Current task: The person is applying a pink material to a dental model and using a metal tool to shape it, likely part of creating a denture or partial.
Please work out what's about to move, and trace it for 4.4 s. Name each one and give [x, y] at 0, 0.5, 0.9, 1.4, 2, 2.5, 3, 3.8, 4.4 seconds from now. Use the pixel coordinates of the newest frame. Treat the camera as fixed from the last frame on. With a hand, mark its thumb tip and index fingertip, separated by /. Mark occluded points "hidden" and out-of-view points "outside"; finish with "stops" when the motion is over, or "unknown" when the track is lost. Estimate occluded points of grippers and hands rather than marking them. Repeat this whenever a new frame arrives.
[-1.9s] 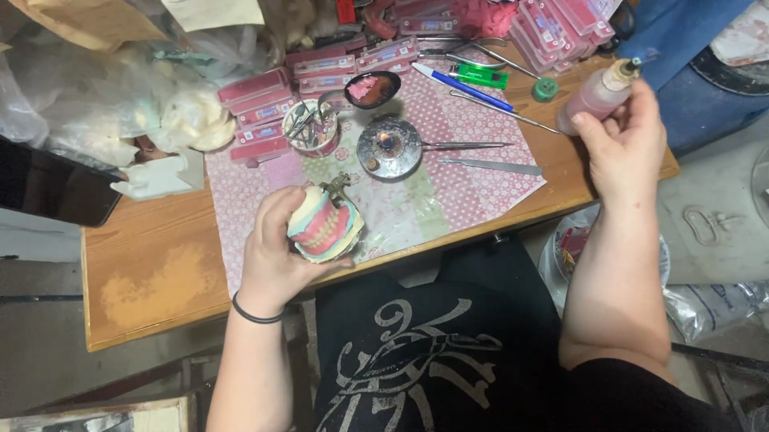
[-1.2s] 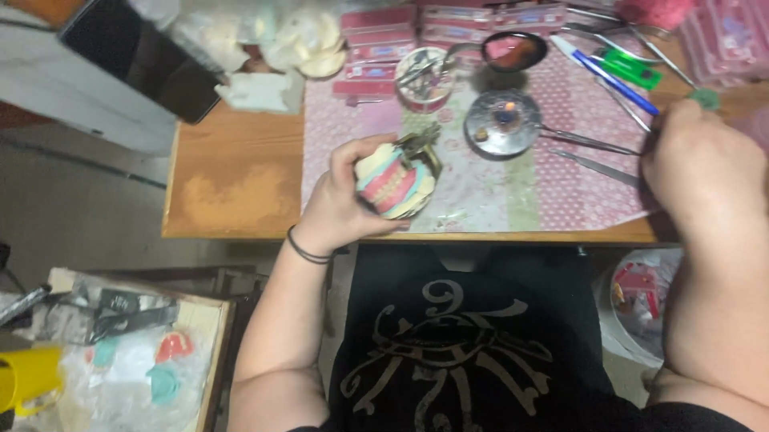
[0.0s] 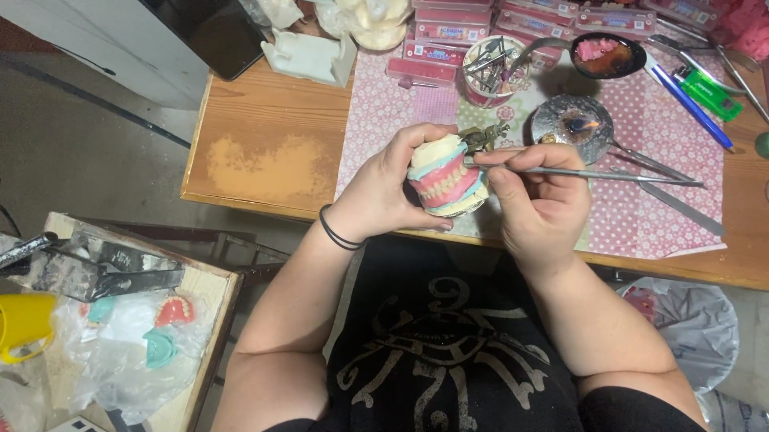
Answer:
double-ended metal wax carver: [584, 174] [583, 172] [584, 181] [583, 174] [582, 180] [578, 184] [568, 195] [570, 193] [582, 160]
right hand: [490, 169]/[518, 167] [486, 174]/[512, 174] [489, 174]/[514, 178] [486, 170]/[509, 174] [482, 178]/[509, 178] [479, 181]/[502, 183] [481, 183]/[504, 190] [480, 176]/[497, 189] [482, 170]/[506, 169]

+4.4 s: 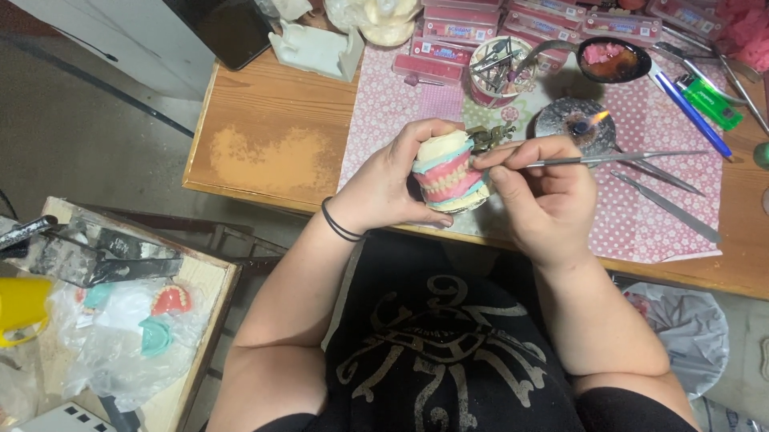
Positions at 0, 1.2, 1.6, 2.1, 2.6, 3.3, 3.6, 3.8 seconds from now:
double-ended metal wax carver: [589, 160] [585, 150] [583, 196] [566, 199] [582, 187] [571, 199] [572, 198] [577, 194]
right hand: [489, 166]/[513, 166] [486, 169]/[511, 165] [483, 179]/[508, 185] [472, 179]/[495, 189] [480, 181]/[502, 185] [477, 175]/[496, 192] [477, 175]/[497, 187] [479, 174]/[499, 186]

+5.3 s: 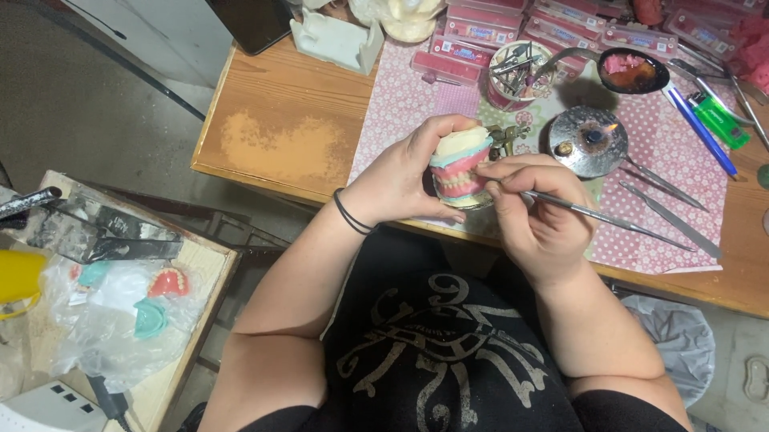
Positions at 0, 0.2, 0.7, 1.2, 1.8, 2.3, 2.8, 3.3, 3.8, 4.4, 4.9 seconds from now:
dental model with pink wax dentures: [463, 168] [463, 168] [464, 168] [463, 167] [464, 167] [464, 167] [464, 167] [468, 169] [491, 171] [519, 172] [537, 162]
double-ended metal wax carver: [582, 211] [581, 211] [588, 205] [579, 219] [603, 183] [611, 169] [617, 158] [764, 134] outside outside outside
left hand: [465, 223]/[468, 121] [466, 224]/[469, 120] [466, 224]/[469, 121] [465, 225]/[468, 122] [465, 225]/[469, 122] [463, 224]/[468, 122] [464, 225]/[467, 122] [461, 221]/[467, 126] [489, 215]/[496, 129] [519, 223]/[523, 129] [525, 216]/[552, 114]
right hand: [481, 175]/[504, 186] [482, 177]/[504, 191] [487, 180]/[505, 192] [487, 173]/[503, 193] [501, 174]/[527, 175] [503, 171]/[528, 171] [510, 168]/[538, 164] [681, 109]/[729, 115] [698, 52]/[731, 56] outside outside

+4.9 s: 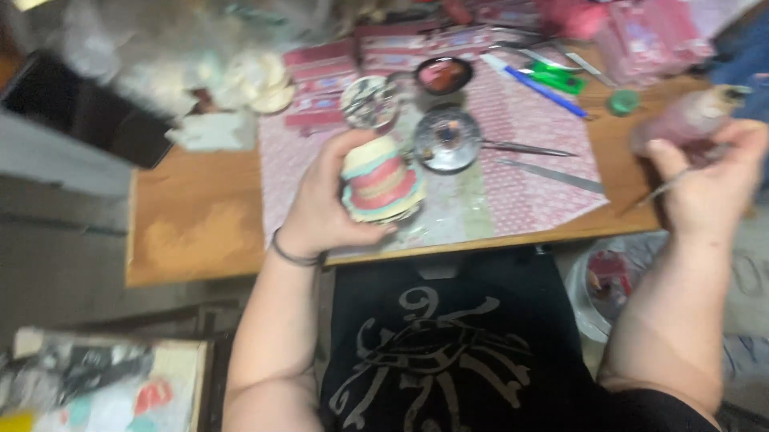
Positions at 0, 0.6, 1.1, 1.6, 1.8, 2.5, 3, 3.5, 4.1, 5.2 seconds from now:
dental model with pink wax dentures: [381, 180] [353, 198] [354, 205] [349, 205] [345, 198] [362, 199] [380, 194] [371, 187] stops
plastic alcohol torch bottle: [685, 120] [450, 197] [430, 202] [433, 205] [450, 192] [444, 193] [658, 111] [622, 125] stops
double-ended metal wax carver: [682, 175] [487, 253] [473, 244] [476, 247] [491, 244] [487, 238] [667, 164] [594, 163] [489, 161] [483, 155]
left hand: [396, 227]/[371, 139] [342, 247]/[364, 150] [339, 249]/[373, 160] [334, 263]/[372, 160] [348, 268]/[361, 150] [384, 254]/[366, 150] [400, 241]/[369, 159] [396, 231]/[355, 152] [395, 227]/[345, 148] [392, 228]/[346, 151]
right hand: [652, 141]/[716, 134] [439, 228]/[491, 215] [420, 233]/[475, 221] [428, 223]/[475, 224] [440, 217]/[492, 214] [436, 216]/[489, 213] [631, 125]/[698, 130] [677, 186]/[648, 139] [416, 172]/[430, 162] [396, 174]/[414, 168]

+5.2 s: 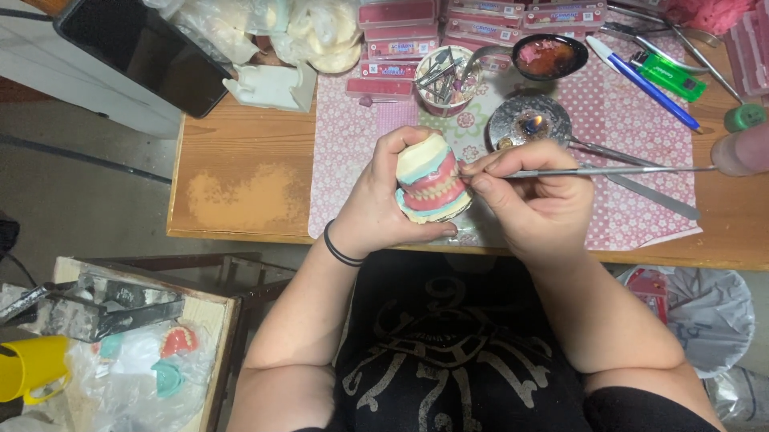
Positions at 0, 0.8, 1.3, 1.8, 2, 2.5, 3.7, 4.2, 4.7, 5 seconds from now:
double-ended metal wax carver: [586, 172] [570, 210] [585, 188] [555, 207] [552, 209] [564, 196] [568, 209] [564, 212] [570, 209] [564, 208]
right hand: [473, 175]/[496, 172] [468, 185]/[492, 189] [477, 182]/[500, 183] [470, 188]/[496, 191] [466, 194]/[492, 194] [471, 190]/[496, 189] [473, 190]/[501, 192] [470, 191]/[497, 194] [468, 197]/[496, 198] [468, 199]/[496, 202]

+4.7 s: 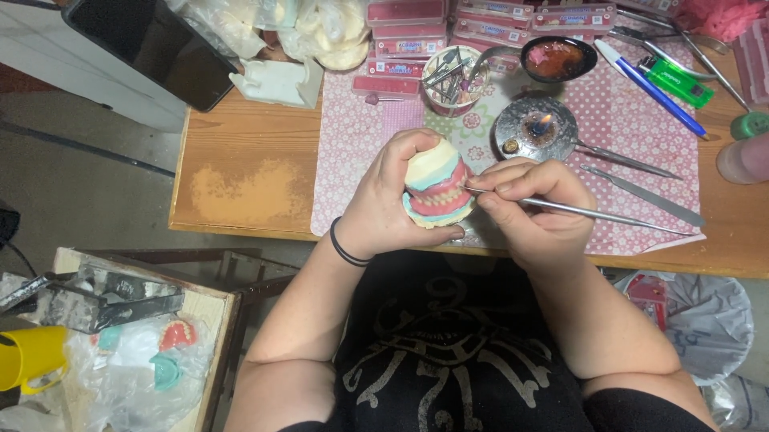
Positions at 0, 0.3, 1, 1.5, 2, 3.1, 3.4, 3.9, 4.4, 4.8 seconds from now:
double-ended metal wax carver: [577, 211] [571, 210] [563, 237] [568, 232] [578, 195] [553, 213] [553, 207] [558, 200] [559, 199] [563, 190]
right hand: [474, 196]/[502, 198] [474, 199]/[502, 202] [469, 199]/[494, 209] [476, 196]/[501, 206] [486, 185]/[513, 186] [466, 194]/[497, 198] [467, 190]/[497, 194] [469, 189]/[499, 192] [469, 187]/[499, 190] [474, 178]/[503, 182]

